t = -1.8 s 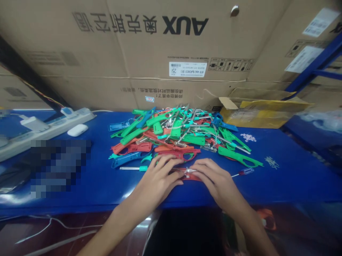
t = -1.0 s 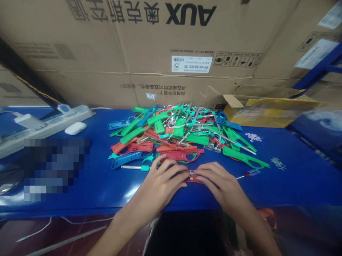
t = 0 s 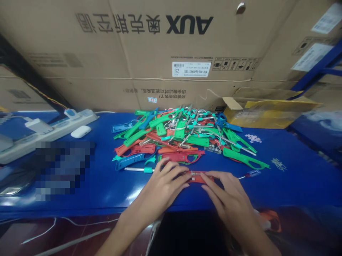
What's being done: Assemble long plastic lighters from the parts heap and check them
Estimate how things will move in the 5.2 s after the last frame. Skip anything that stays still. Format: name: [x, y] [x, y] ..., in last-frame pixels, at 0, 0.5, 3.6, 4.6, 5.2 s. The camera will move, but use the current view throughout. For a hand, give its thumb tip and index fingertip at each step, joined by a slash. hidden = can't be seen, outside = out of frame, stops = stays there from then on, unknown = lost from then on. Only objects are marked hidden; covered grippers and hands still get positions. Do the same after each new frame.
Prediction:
red lighter half-shell with inner parts: [194, 178] [190, 178] [214, 205] [198, 185] [194, 180]
metal nozzle tube with teal collar: [141, 170] [141, 170] [141, 170] [135, 183] [133, 178]
small teal plastic trigger: hidden hidden hidden [194, 174] [185, 180]
left hand: [188, 184]/[194, 177] [177, 185]/[177, 170] [214, 204]/[213, 176] [190, 171]/[190, 172] [179, 174]/[181, 177]
right hand: [207, 187]/[200, 176] [210, 199]/[204, 180] [228, 164]/[224, 153] [204, 175]/[201, 165] [201, 181]/[194, 176]

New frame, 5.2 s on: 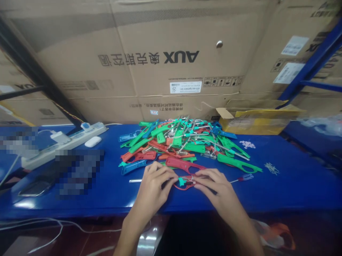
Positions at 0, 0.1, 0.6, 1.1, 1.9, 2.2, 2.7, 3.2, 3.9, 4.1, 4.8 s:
metal nozzle tube with teal collar: [136, 181] [137, 180] [133, 187] [134, 186] [133, 186] [133, 187] [133, 186] [134, 185] [128, 194] [128, 194] [130, 191]
right hand: [196, 183]/[191, 179] [196, 183]/[191, 180] [201, 183]/[193, 177] [200, 180]/[202, 170] [202, 183]/[195, 175] [198, 186]/[193, 175] [191, 190]/[190, 176] [187, 193]/[189, 177] [193, 192]/[188, 180] [193, 192]/[187, 180] [199, 191]/[185, 178]

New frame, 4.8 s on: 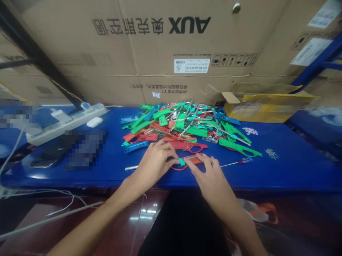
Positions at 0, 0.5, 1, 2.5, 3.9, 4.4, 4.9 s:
metal nozzle tube with teal collar: [132, 168] [133, 163] [133, 162] [135, 160] [128, 173] [129, 167] [130, 166]
left hand: [179, 160]/[177, 161] [170, 159]/[178, 162] [173, 157]/[174, 160] [173, 164]/[175, 166] [171, 168]/[175, 168] stops
right hand: [198, 171]/[185, 159] [199, 171]/[184, 159] [202, 171]/[185, 160] [202, 172]/[186, 162] [203, 176]/[184, 164] [204, 176]/[182, 162] [202, 174]/[181, 160]

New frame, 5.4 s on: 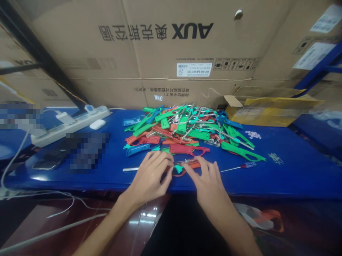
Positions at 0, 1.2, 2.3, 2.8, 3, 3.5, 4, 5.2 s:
metal nozzle tube with teal collar: [131, 169] [131, 169] [143, 160] [143, 160] [143, 160] [143, 160] [143, 160] [139, 154]
small teal plastic trigger: [178, 169] [180, 171] [168, 152] [153, 170] [176, 222] [179, 197] [181, 197] [176, 168]
left hand: [171, 168]/[173, 170] [174, 167]/[175, 170] [159, 154]/[161, 155] [147, 170]/[147, 177] [172, 207]/[177, 208] [174, 185]/[178, 167] [177, 184]/[183, 173] [172, 166]/[173, 168]
right hand: [204, 179]/[184, 164] [206, 180]/[183, 163] [202, 176]/[188, 165] [198, 174]/[195, 160] [198, 175]/[194, 164] [198, 175]/[193, 164] [197, 174]/[193, 166] [197, 171]/[185, 165]

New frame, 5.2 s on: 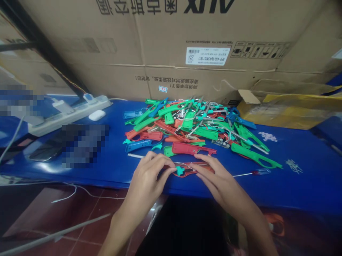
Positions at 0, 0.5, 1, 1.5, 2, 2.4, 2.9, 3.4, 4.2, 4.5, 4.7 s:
metal nozzle tube with teal collar: [137, 156] [141, 155] [140, 157] [136, 160] [136, 158] [135, 160] [134, 159] [136, 158] [165, 157] [162, 151] [162, 151]
left hand: [175, 168]/[176, 170] [179, 166]/[179, 168] [180, 166]/[180, 168] [177, 166]/[179, 168] [179, 164]/[179, 166] [179, 165]/[180, 166] [178, 165]/[180, 166] [181, 165]/[182, 166] [167, 162]/[167, 162] [166, 160]/[169, 157] [168, 161]/[170, 159]
right hand: [202, 175]/[189, 166] [203, 174]/[187, 168] [209, 174]/[186, 167] [207, 173]/[185, 165] [206, 173]/[185, 166] [208, 173]/[186, 166] [207, 173]/[186, 166] [207, 173]/[186, 165] [210, 178]/[186, 169] stops

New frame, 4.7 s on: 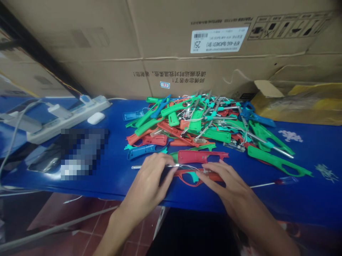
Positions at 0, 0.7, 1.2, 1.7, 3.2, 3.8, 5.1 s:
metal nozzle tube with teal collar: [168, 166] [143, 163] [145, 161] [145, 161] [135, 170] [134, 177] [166, 170]
left hand: [174, 170]/[177, 168] [186, 176]/[188, 169] [192, 172]/[191, 170] [193, 174]/[192, 172] [173, 172]/[179, 168] [178, 176]/[179, 174] [174, 173]/[176, 171]
right hand: [226, 188]/[196, 176] [217, 184]/[198, 174] [213, 183]/[200, 168] [220, 183]/[197, 173] [218, 187]/[193, 175] [217, 187]/[194, 175] [215, 186]/[193, 177]

